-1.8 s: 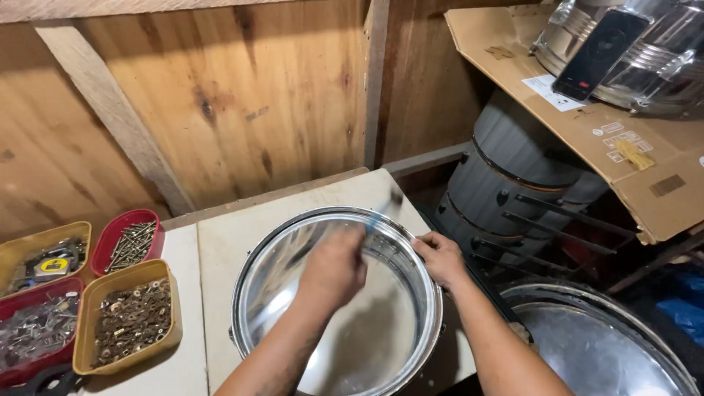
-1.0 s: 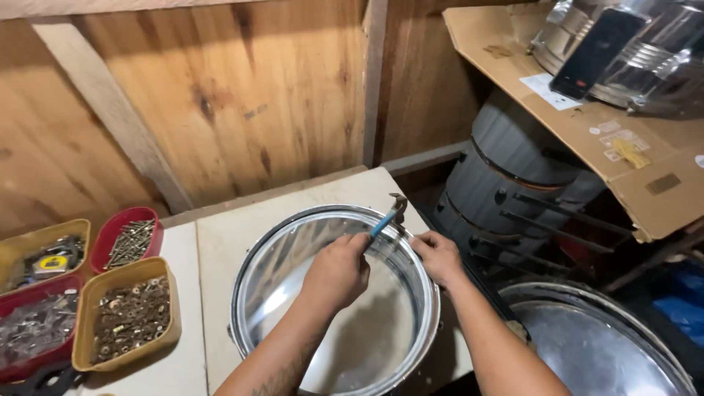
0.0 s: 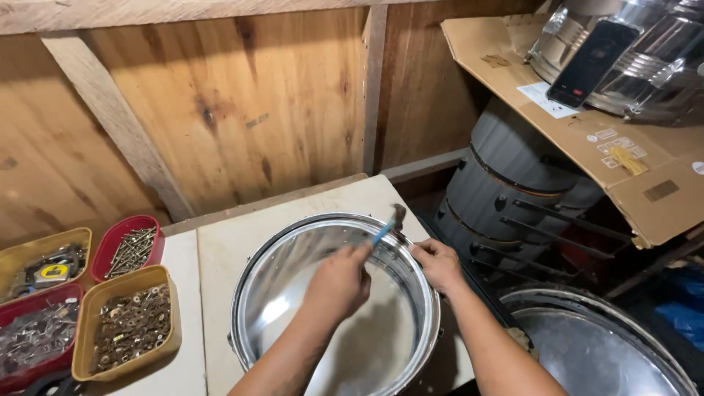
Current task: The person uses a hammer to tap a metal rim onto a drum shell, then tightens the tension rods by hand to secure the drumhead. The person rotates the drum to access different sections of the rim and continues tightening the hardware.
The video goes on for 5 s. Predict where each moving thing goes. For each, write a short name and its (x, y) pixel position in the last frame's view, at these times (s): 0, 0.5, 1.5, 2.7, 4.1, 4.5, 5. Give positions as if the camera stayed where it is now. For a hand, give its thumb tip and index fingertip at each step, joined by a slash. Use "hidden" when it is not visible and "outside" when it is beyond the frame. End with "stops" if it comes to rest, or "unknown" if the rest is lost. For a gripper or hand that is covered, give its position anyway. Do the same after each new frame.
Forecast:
claw hammer with blue handle: (378, 236) (380, 213) (260, 235) (184, 358) (161, 339) stops
left hand: (360, 276)/(369, 248) (366, 257)/(373, 222) (252, 269)/(247, 242) (193, 390)/(194, 372) unknown
right hand: (408, 249)/(412, 248) (406, 249)/(412, 249) (411, 246)/(408, 252) (412, 259)/(415, 251) (422, 262)/(432, 260) (409, 251)/(418, 243) (395, 235)/(395, 230)

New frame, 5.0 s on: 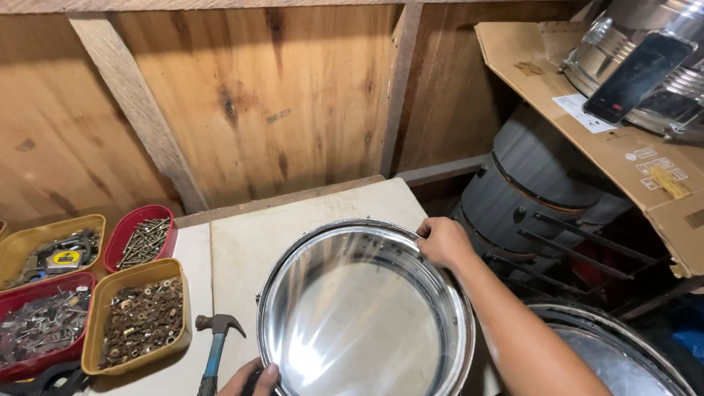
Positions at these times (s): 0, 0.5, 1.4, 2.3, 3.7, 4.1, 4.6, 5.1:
chrome drum with clear head: (365, 317) (368, 316) (364, 318) (366, 327) (357, 329) (365, 329) (365, 332) (357, 328)
left hand: (268, 367)/(268, 362) (271, 366)/(266, 357) (269, 364)/(263, 355) (238, 319)/(254, 304) (257, 337)/(257, 349) (240, 339)/(256, 344) (258, 352)/(258, 349) (252, 345)/(253, 346)
right hand: (424, 245)/(422, 240) (424, 240)/(423, 238) (444, 265)/(444, 255) (478, 334)/(472, 321) (468, 332)/(465, 322) (475, 327)/(469, 320) (469, 333)/(468, 321) (496, 337)/(475, 313)

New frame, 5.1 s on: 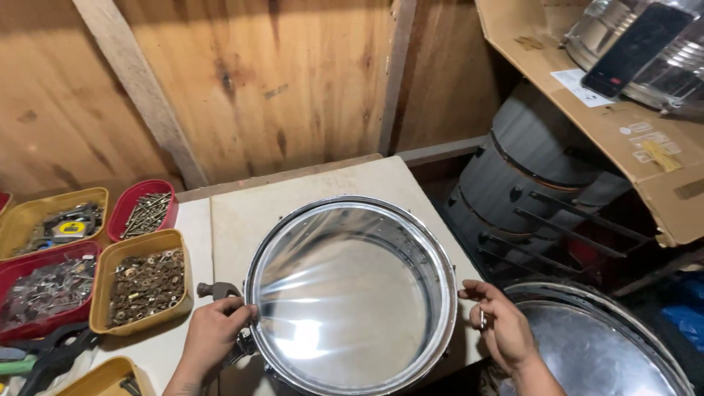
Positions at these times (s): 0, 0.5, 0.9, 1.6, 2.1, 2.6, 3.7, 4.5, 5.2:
small metal drum key: (482, 319) (487, 296) hidden hidden hidden (458, 258) (469, 262) (480, 286) (462, 263)
left hand: (251, 311)/(252, 313) (252, 308)/(250, 310) (253, 311)/(248, 301) (252, 310)/(239, 282) (251, 311)/(242, 288) (251, 308)/(241, 284) (251, 309)/(241, 286) stops
right hand: (483, 306)/(465, 285) (482, 286)/(474, 265) (460, 320)/(456, 299) (434, 230)/(429, 240) (430, 234)/(422, 243) (463, 229)/(452, 233) (474, 267)/(475, 256) (480, 289)/(480, 280) (470, 263)/(469, 257)

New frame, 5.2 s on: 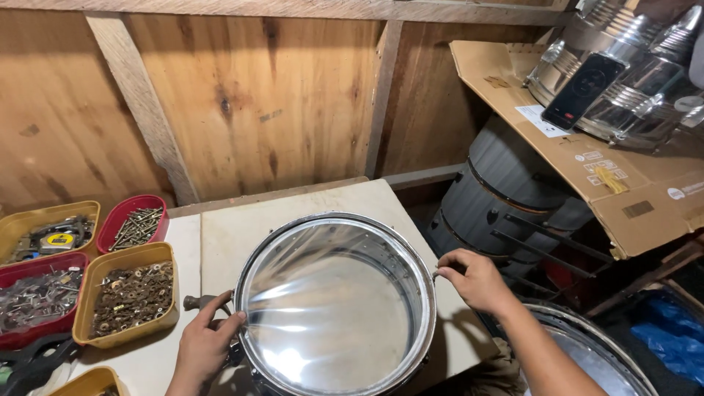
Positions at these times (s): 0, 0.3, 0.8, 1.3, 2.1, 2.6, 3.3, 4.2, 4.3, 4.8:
right hand: (443, 272)/(443, 267) (444, 278)/(438, 275) (442, 275)/(438, 269) (435, 272)/(433, 260) (431, 270)/(455, 288) (434, 277)/(435, 273) (438, 263)/(423, 252) (456, 276)/(428, 254) (450, 281)/(428, 254) (454, 280)/(430, 268)

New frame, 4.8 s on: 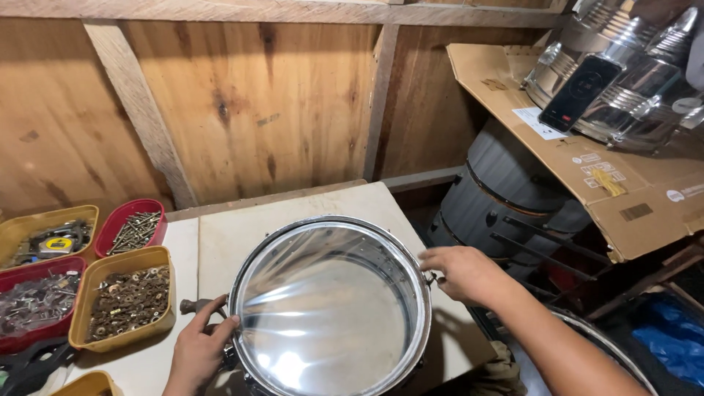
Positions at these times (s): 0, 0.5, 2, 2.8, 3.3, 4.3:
right hand: (451, 280)/(427, 267) (453, 274)/(425, 263) (428, 263)/(449, 285) (443, 289)/(433, 266) (437, 262)/(448, 271) (450, 280)/(428, 260)

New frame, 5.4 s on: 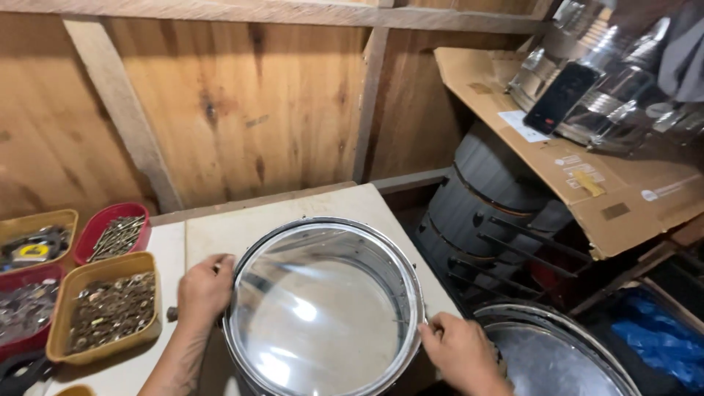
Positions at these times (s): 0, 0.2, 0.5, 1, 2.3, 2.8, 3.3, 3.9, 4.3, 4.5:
chrome drum with clear head: (323, 311) (328, 305) (323, 307) (325, 307) (306, 305) stops
small metal drum key: (429, 327) (434, 310) (427, 269) (418, 269) (409, 283) (411, 290) stops
left hand: (231, 258)/(228, 259) (230, 249)/(220, 239) (296, 365)/(290, 343) (295, 371)/(300, 354) (240, 371)/(225, 325) (240, 371)/(221, 323) (233, 365)/(197, 327) stops
right hand: (425, 327)/(434, 334) (437, 314)/(437, 312) (434, 269)/(429, 262) (424, 269)/(416, 263) (437, 296)/(413, 280) (440, 302)/(415, 298) (438, 300)/(405, 287) (440, 300)/(428, 298) (431, 298)/(399, 289) (421, 307)/(405, 283)

